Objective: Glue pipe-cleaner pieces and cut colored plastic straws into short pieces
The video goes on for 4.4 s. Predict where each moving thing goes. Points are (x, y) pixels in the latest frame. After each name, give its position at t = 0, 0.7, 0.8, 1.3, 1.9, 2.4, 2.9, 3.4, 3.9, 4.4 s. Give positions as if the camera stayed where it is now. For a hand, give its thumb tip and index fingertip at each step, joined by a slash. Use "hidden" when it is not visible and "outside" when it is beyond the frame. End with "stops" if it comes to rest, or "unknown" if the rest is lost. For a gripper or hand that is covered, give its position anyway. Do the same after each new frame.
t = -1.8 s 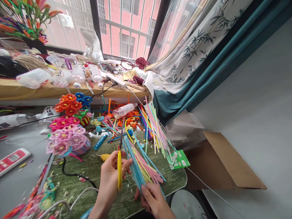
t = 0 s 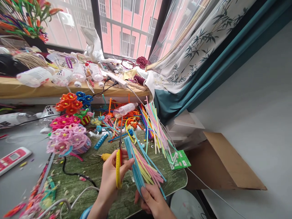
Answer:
yellow and red scissors: (120, 152) (117, 152) (117, 152) (118, 153) (115, 153) (120, 151) (126, 156) (139, 158) (144, 157) (145, 170)
thick bundle of blue pipe cleaners: (137, 172) (135, 172) (135, 172) (135, 173) (134, 174) (134, 171) (155, 167) (170, 173) (173, 171) (155, 165)
left hand: (136, 158)/(128, 156) (132, 155)/(126, 160) (131, 155)/(126, 160) (131, 155)/(126, 158) (130, 155)/(123, 159) (134, 156)/(126, 157) (139, 161)/(131, 161) (141, 162)/(138, 166) (144, 162)/(142, 164) (155, 165)/(148, 170)
right hand: (143, 187)/(134, 206) (143, 188)/(130, 207) (143, 188)/(131, 205) (141, 188)/(131, 204) (141, 188)/(130, 205) (140, 187)/(133, 200) (160, 179)/(155, 189) (173, 177)/(165, 187) (178, 172)/(168, 181) (159, 176)/(150, 182)

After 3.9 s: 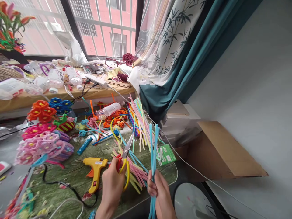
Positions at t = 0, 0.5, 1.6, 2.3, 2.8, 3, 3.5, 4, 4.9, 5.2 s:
yellow and red scissors: (124, 159) (109, 176) (94, 170) (94, 169) (97, 168) (93, 172) (102, 163) (94, 160) (101, 181) (103, 187)
thick bundle of blue pipe cleaners: (153, 170) (129, 167) (114, 172) (113, 175) (115, 174) (128, 164) (132, 166) (121, 171) (133, 152) (128, 151)
left hand: (124, 164)/(123, 166) (122, 168)/(114, 175) (106, 166)/(100, 171) (106, 166)/(98, 169) (107, 167)/(101, 168) (104, 169)/(99, 172) (115, 164)/(110, 166) (110, 158)/(103, 161) unknown
right hand: (157, 171)/(149, 181) (133, 178)/(128, 185) (118, 185)/(111, 200) (116, 185)/(107, 201) (116, 183)/(110, 199) (129, 177)/(125, 190) (133, 179)/(129, 191) (125, 184)/(122, 197) (134, 157)/(132, 169) (129, 156)/(127, 168)

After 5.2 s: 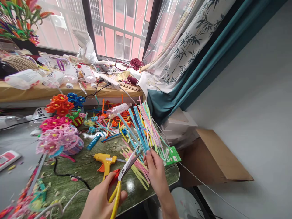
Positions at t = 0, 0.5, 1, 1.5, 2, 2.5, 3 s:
yellow and red scissors: (120, 178) (122, 177) (123, 176) (126, 177) (128, 177) (129, 177) (130, 179)
thick bundle of blue pipe cleaners: (146, 147) (136, 150) (136, 151) (138, 151) (139, 151) (140, 152) (141, 153)
left hand: (124, 190)/(120, 182) (126, 184)/(122, 188) (127, 182)/(124, 189) (128, 185)/(126, 189) (128, 191)/(128, 191) (131, 191)/(129, 188) (132, 183)/(126, 196)
right hand: (147, 151)/(144, 162) (139, 155)/(133, 163) (139, 156)/(134, 164) (141, 156)/(137, 166) (142, 157)/(142, 168) (143, 157)/(143, 169) (144, 160)/(144, 171)

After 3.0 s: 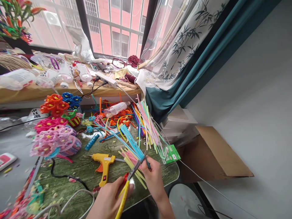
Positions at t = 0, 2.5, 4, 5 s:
yellow and red scissors: (128, 179) (110, 183) (107, 169) (113, 154)
thick bundle of blue pipe cleaners: (139, 153) (129, 166) stops
thin bunch of blue pipe cleaners: hidden hidden (148, 156) (124, 155)
left hand: (131, 184)/(125, 197) (115, 181)/(117, 196) (125, 171)/(119, 174) (132, 161)/(124, 163)
right hand: (142, 159)/(142, 171) (145, 159)/(142, 155) (145, 154)/(142, 148) (132, 167)/(131, 183)

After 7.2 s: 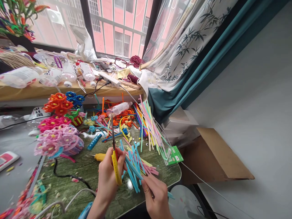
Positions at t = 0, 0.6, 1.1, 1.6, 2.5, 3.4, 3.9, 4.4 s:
yellow and red scissors: (115, 152) (113, 151) (113, 151) (112, 153) (97, 150) (101, 151) (102, 151) (105, 149)
thin bunch of blue pipe cleaners: (139, 176) (138, 178) (139, 178) (136, 174) (135, 174) (133, 169) (132, 172) (133, 173)
left hand: (126, 153)/(122, 157) (123, 154)/(119, 156) (122, 153)/(118, 155) (131, 158)/(119, 160) (119, 153)/(109, 152) (126, 152)/(114, 155) (125, 151)/(114, 152) (126, 151)/(117, 153)
right hand: (144, 182)/(138, 186) (143, 184)/(139, 190) (144, 184)/(140, 192) (143, 182)/(139, 188) (145, 187)/(142, 183) (142, 183)/(136, 185) (140, 183)/(133, 192) (140, 183)/(134, 190)

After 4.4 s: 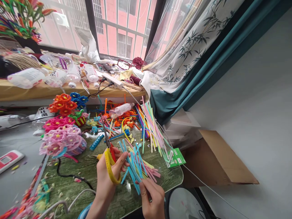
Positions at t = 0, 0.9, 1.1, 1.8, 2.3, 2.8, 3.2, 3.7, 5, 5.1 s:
yellow and red scissors: (109, 150) (122, 160) (128, 164) (120, 159) (121, 149) (121, 145) (120, 146) (119, 145) (127, 147) (129, 150)
thin bunch of blue pipe cleaners: (136, 174) (162, 167) (160, 164) (145, 163) (140, 162) (139, 159) (139, 159) (138, 159) (155, 154) (154, 154)
left hand: (130, 152)/(120, 153) (126, 167)/(122, 171) (127, 171)/(125, 174) (134, 162)/(123, 166) (133, 153)/(123, 156) (134, 154)/(123, 153) (134, 154)/(122, 153) (132, 154)/(122, 153) (132, 155)/(124, 158) (131, 156)/(125, 161)
right hand: (142, 185)/(136, 191) (166, 179)/(161, 187) (164, 177)/(158, 186) (152, 172)/(145, 180) (146, 175)/(138, 182) (145, 172)/(137, 176) (145, 172)/(137, 175) (144, 173)/(138, 183) (158, 165)/(153, 171) (158, 163)/(153, 171)

